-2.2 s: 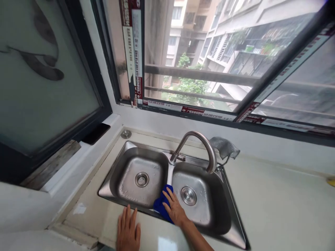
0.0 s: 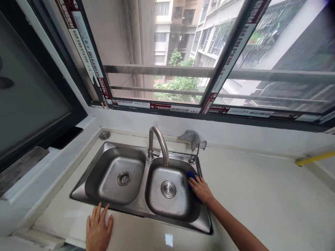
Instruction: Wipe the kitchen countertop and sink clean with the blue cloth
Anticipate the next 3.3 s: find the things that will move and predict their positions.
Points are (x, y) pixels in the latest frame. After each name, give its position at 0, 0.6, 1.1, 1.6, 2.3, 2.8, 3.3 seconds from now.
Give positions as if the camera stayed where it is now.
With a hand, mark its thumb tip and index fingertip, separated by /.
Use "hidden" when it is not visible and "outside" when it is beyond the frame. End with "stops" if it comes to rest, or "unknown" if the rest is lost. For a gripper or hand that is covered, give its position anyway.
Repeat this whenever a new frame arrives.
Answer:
blue cloth: (192, 178) (173, 152) (153, 162) (155, 163) (157, 165) (187, 182) (183, 218)
right hand: (194, 186)/(187, 183) (172, 156)/(174, 149) (152, 168)/(156, 159) unknown

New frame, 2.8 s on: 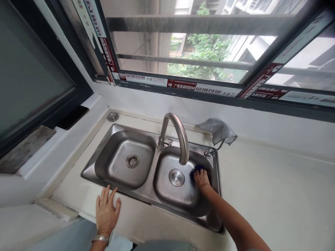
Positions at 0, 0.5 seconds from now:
blue cloth: (198, 174) (190, 208)
right hand: (195, 182)/(193, 177) (189, 207)/(191, 205)

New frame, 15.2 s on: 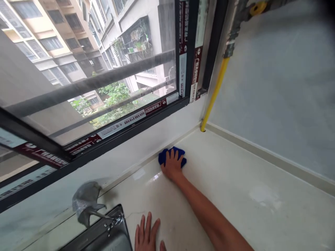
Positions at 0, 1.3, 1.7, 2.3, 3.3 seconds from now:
blue cloth: (172, 157) (127, 196) (112, 206) (155, 168) (184, 150)
left hand: (155, 240)/(157, 220) outside/(159, 226) outside/(160, 224) (161, 248)/(161, 228) (159, 248)/(161, 226)
right hand: (163, 164)/(168, 152) (128, 208)/(123, 193) (116, 215)/(108, 201) (157, 173)/(153, 164) (176, 151)/(182, 144)

